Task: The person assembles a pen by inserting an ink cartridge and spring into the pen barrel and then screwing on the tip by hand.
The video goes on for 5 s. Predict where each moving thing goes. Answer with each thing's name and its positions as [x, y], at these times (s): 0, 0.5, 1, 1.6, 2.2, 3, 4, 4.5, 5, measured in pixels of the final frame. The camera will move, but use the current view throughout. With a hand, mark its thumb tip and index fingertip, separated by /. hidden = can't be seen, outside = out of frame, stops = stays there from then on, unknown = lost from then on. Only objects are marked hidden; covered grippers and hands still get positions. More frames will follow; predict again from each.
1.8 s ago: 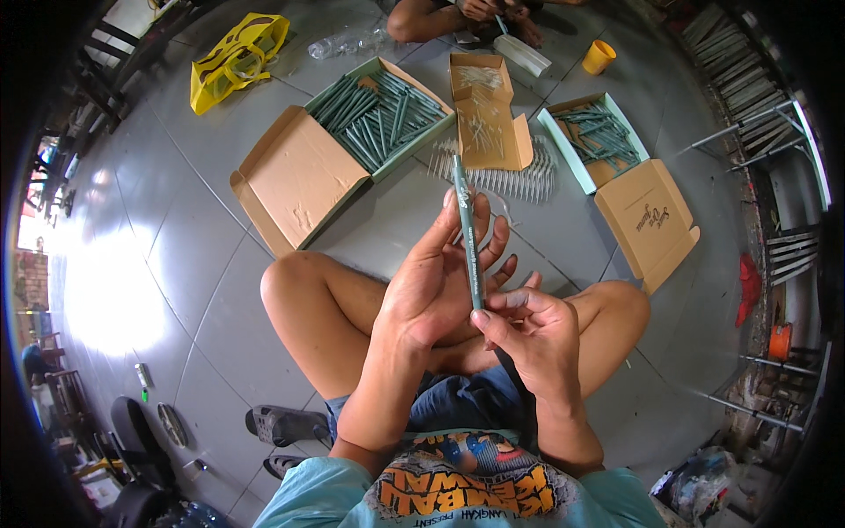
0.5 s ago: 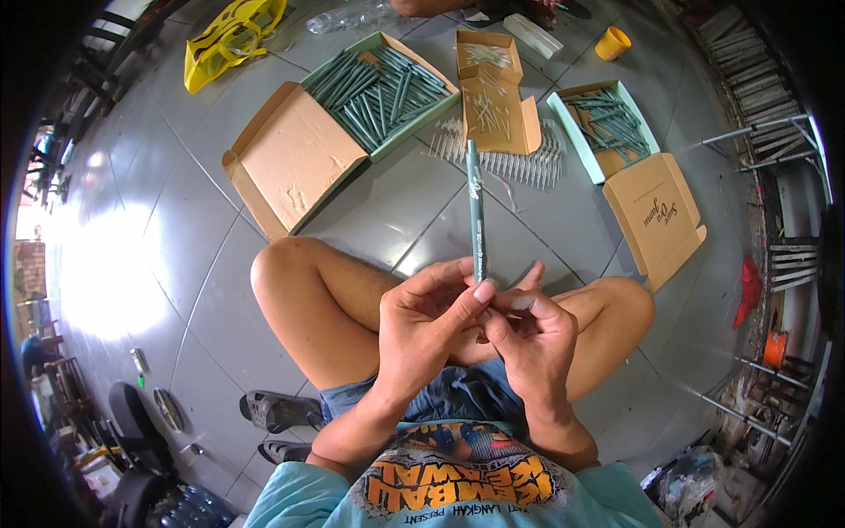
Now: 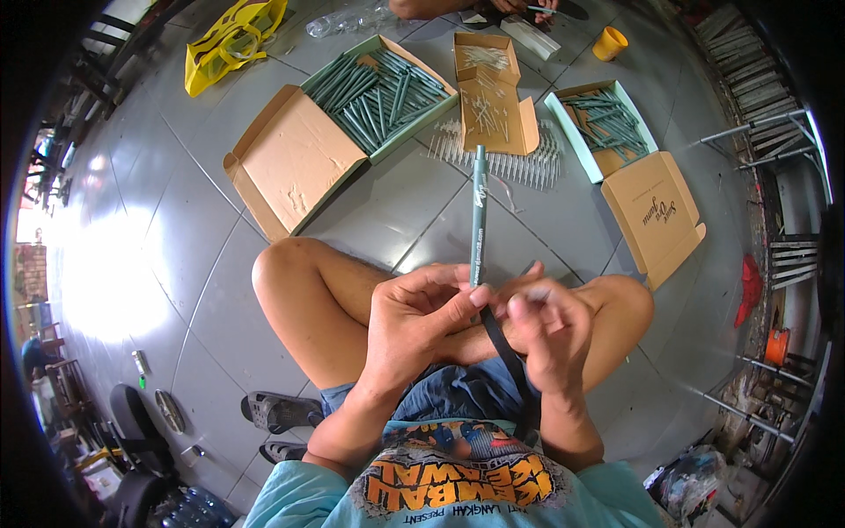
teal pen with white lettering: [478, 234] [499, 262] [506, 279] [503, 267] [502, 272] [500, 276] [473, 289] [477, 287] [471, 281]
left hand: [481, 295]/[478, 275] [489, 326]/[489, 307] [487, 343]/[491, 325] [493, 332]/[489, 312] [489, 331]/[488, 314] [482, 332]/[487, 318] [484, 254]/[482, 251] [469, 282]/[487, 281] [464, 273]/[476, 275]
right hand: [507, 302]/[503, 300] [496, 302]/[484, 274] [512, 320]/[487, 296] [493, 306]/[489, 290] [492, 285]/[496, 258] [501, 308]/[479, 299] [462, 318]/[475, 321] [475, 311]/[463, 307] [478, 310]/[457, 300]

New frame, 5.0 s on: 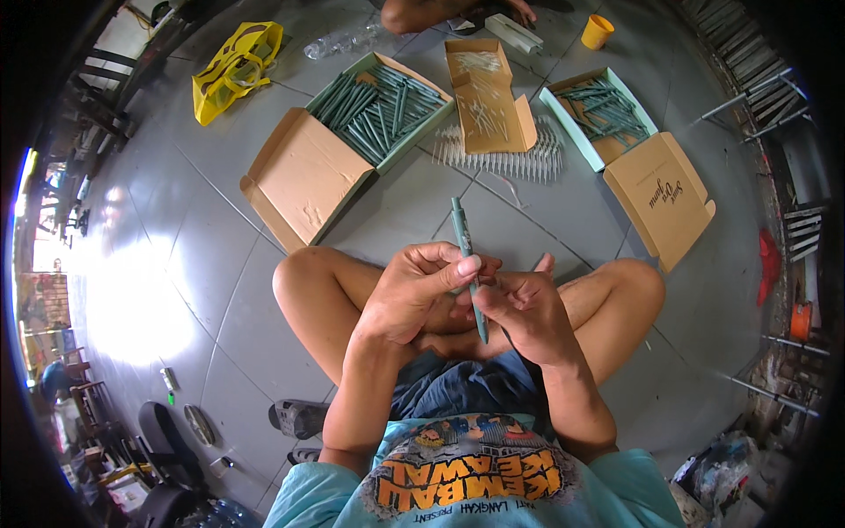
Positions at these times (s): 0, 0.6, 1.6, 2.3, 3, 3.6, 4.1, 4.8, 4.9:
teal pen with white lettering: [470, 271] [471, 273] [458, 271] [462, 279] [462, 284] [452, 277] [472, 287] [455, 269] [456, 269]
left hand: [462, 263]/[477, 266] [456, 248]/[484, 263] [447, 235]/[483, 254] [433, 223]/[474, 206] [447, 244]/[486, 237] [426, 226]/[459, 230] [460, 234]/[485, 244] [446, 203]/[467, 219] [447, 203]/[467, 219]
right hand: [477, 296]/[458, 290] [474, 334]/[462, 321] [464, 332]/[448, 320] [467, 341]/[454, 333] [473, 344]/[457, 340] [468, 333]/[454, 329] [474, 274]/[465, 297] [463, 321]/[447, 326] [464, 321]/[445, 322]

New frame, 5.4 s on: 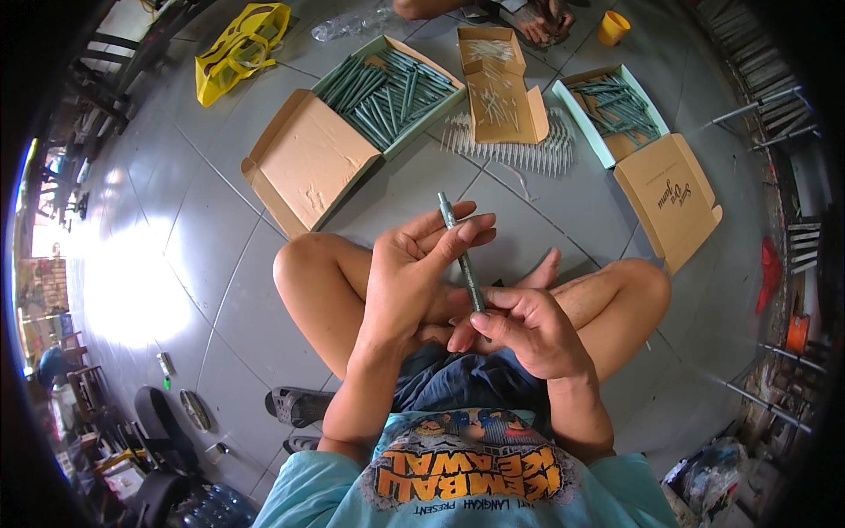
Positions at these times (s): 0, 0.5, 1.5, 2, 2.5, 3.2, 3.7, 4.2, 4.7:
teal pen with white lettering: [465, 261] [467, 262] [491, 280] [493, 282] [493, 286] [504, 299] [512, 294] [507, 262] [502, 277]
left hand: [471, 223]/[468, 208] [500, 298]/[501, 261] [498, 303]/[513, 311] [502, 307]/[513, 314] [500, 314]/[509, 326] [497, 291]/[519, 309] [502, 332]/[519, 334] [500, 304]/[503, 308] [483, 321]/[482, 313]
right hand: [479, 316]/[450, 311] [489, 323]/[465, 311] [504, 229]/[494, 228] [514, 228]/[498, 227] [515, 242]/[500, 237] [529, 231]/[506, 247] [539, 217]/[516, 229] [504, 260]/[495, 240] [529, 234]/[493, 276]

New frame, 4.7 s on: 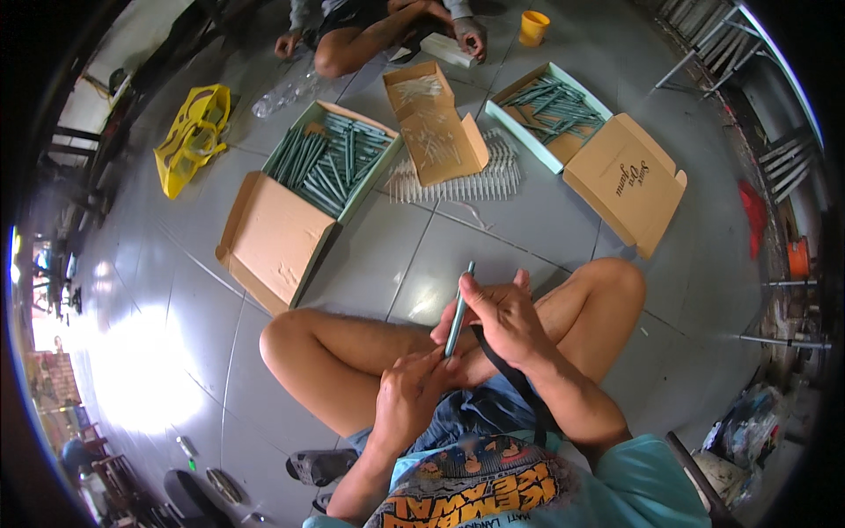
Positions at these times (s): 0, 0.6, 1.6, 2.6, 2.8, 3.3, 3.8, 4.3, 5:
teal pen with white lettering: [457, 321] [445, 300] [487, 239] [478, 275] [477, 276] [472, 294] [461, 292] [473, 294] [477, 301]
left hand: [451, 364]/[450, 356] [437, 332]/[445, 329] [526, 343]/[519, 320] [460, 304]/[473, 308] [460, 306]/[479, 311] [463, 324]/[473, 326] [449, 330]/[470, 329] [458, 330]/[477, 331] [460, 338]/[480, 345]
right hand: [469, 277]/[448, 321] [443, 294]/[436, 306] [486, 230]/[483, 241] [482, 264]/[470, 270] [478, 268]/[465, 275] [481, 272]/[467, 278] [455, 306]/[449, 309] [486, 262]/[472, 279] [498, 254]/[489, 257]

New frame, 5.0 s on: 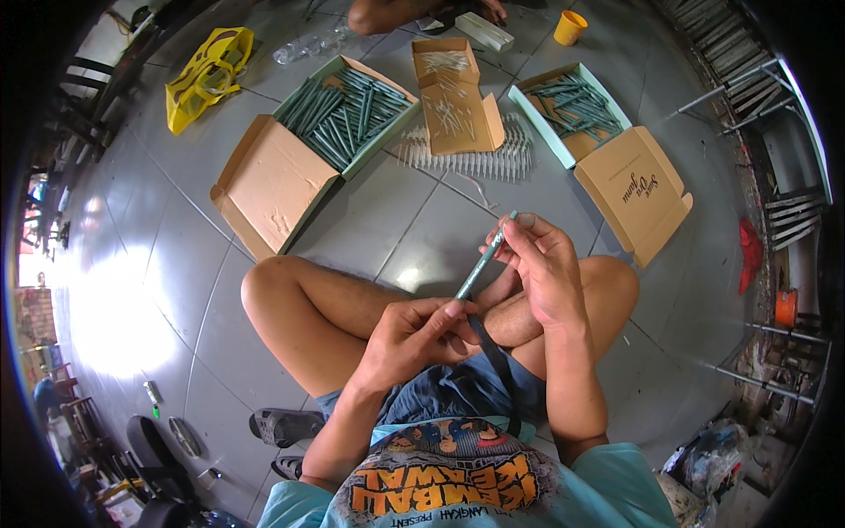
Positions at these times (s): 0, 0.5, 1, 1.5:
teal pen with white lettering: [478, 269] [480, 280] [478, 288] [485, 289]
left hand: [456, 304]/[473, 316] [480, 292]/[489, 304] [472, 325]/[484, 313] [478, 340]/[487, 322]

